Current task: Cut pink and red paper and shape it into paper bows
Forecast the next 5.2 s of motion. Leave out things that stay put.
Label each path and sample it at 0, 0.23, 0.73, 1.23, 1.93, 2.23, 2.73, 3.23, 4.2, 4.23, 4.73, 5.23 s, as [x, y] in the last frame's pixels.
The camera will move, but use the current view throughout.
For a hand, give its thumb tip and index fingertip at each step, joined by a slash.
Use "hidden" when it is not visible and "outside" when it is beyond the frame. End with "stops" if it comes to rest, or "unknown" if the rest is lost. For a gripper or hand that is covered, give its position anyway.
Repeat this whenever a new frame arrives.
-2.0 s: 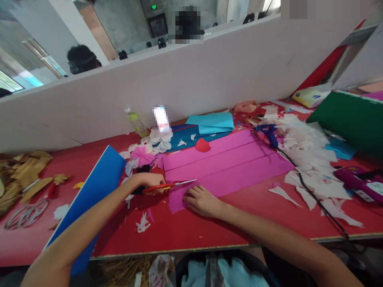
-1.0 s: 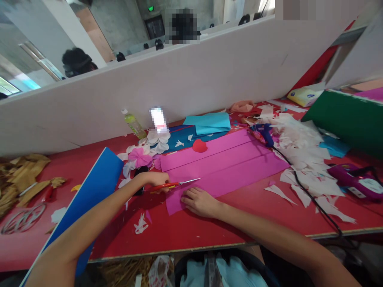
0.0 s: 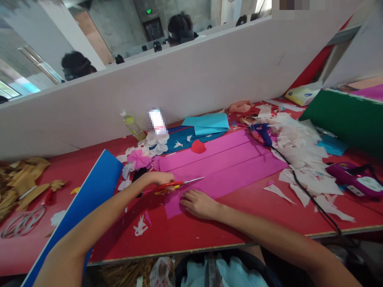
scissors with red and yellow handles: [179, 183] [179, 184] [183, 183] [184, 182] [187, 181] [188, 179] [190, 179] [190, 180] [195, 180] [195, 180] [199, 176] [199, 176]
left hand: [172, 192]/[168, 195] [171, 193]/[168, 196] [180, 193]/[173, 197] [180, 193]/[175, 195] [181, 190]/[178, 192] [182, 186]/[178, 189] [182, 186]/[179, 188] [183, 187]/[179, 190] [189, 187]/[186, 192] [189, 187]/[186, 192] [193, 185]/[189, 186] [193, 184]/[191, 184]

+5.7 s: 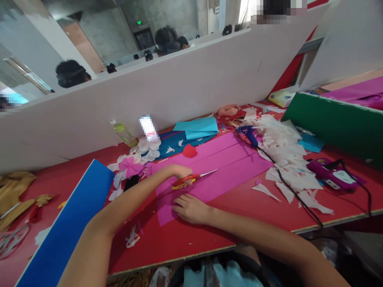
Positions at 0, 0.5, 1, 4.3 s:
scissors with red and yellow handles: [194, 177] [196, 176] [198, 175] [206, 173]
left hand: [189, 186]/[185, 185] [191, 186]/[187, 186] [193, 184]/[189, 184] [205, 181]/[206, 178]
right hand: [177, 213]/[176, 210] [177, 213]/[175, 210] [178, 213]/[175, 210] [221, 187]/[217, 184]

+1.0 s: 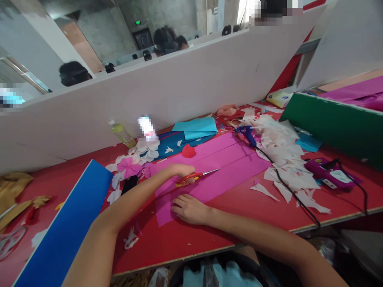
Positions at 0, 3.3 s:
scissors with red and yellow handles: [197, 175] [205, 173]
left hand: [192, 184]/[187, 184] [203, 181]/[205, 178]
right hand: [177, 213]/[174, 211] [220, 187]/[216, 184]

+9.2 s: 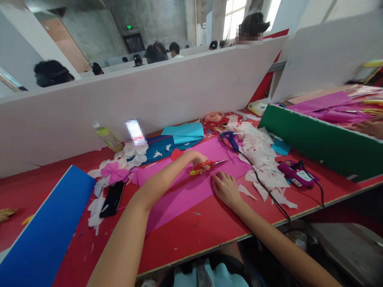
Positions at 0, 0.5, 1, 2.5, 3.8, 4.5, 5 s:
scissors with red and yellow handles: hidden hidden [213, 165] hidden [218, 165] [137, 172] [126, 187]
right hand: [214, 182]/[212, 177] [214, 181]/[212, 178] [214, 182]/[212, 178] [216, 183]/[216, 184] [216, 183]/[215, 183] [203, 202]/[199, 199] [203, 202]/[198, 199]

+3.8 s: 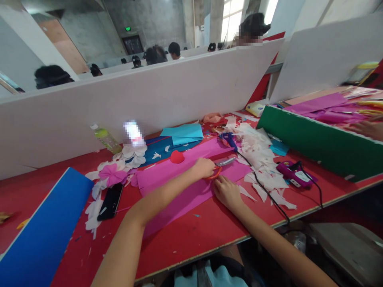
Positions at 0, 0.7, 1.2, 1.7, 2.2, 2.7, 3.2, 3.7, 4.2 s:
scissors with red and yellow handles: [217, 166] [137, 173] [126, 189] [128, 196] [124, 201] stops
red petal-shaped paper piece: [177, 157] [177, 157] [177, 157] [177, 157] [177, 157] [177, 157] [177, 157] [175, 152] [171, 146]
left hand: [213, 171]/[210, 168] [139, 178]/[133, 181] [127, 195]/[121, 198] [131, 201]/[123, 207] [157, 199]/[156, 192] [155, 184]/[156, 185] [159, 160]/[161, 160] [175, 154]/[176, 150] [168, 144]/[170, 142]
right hand: [215, 185]/[215, 185] [203, 204]/[198, 201] [202, 204]/[198, 201] [203, 203]/[198, 200] [203, 203]/[202, 205] [203, 205]/[200, 205] [203, 204]/[201, 205] [204, 210]/[195, 205] [202, 211]/[194, 202]

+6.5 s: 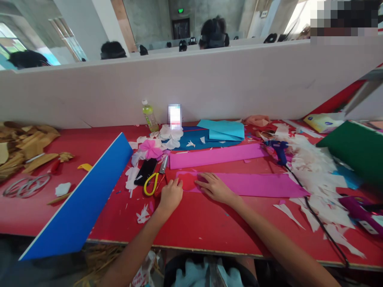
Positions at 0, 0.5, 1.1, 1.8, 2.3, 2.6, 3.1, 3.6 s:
left hand: [179, 188]/[181, 182] [178, 188]/[181, 182] [177, 187]/[180, 181] [177, 185]/[180, 181] [176, 186]/[180, 181] [174, 191]/[178, 182] [172, 196]/[179, 183] [172, 192]/[178, 182]

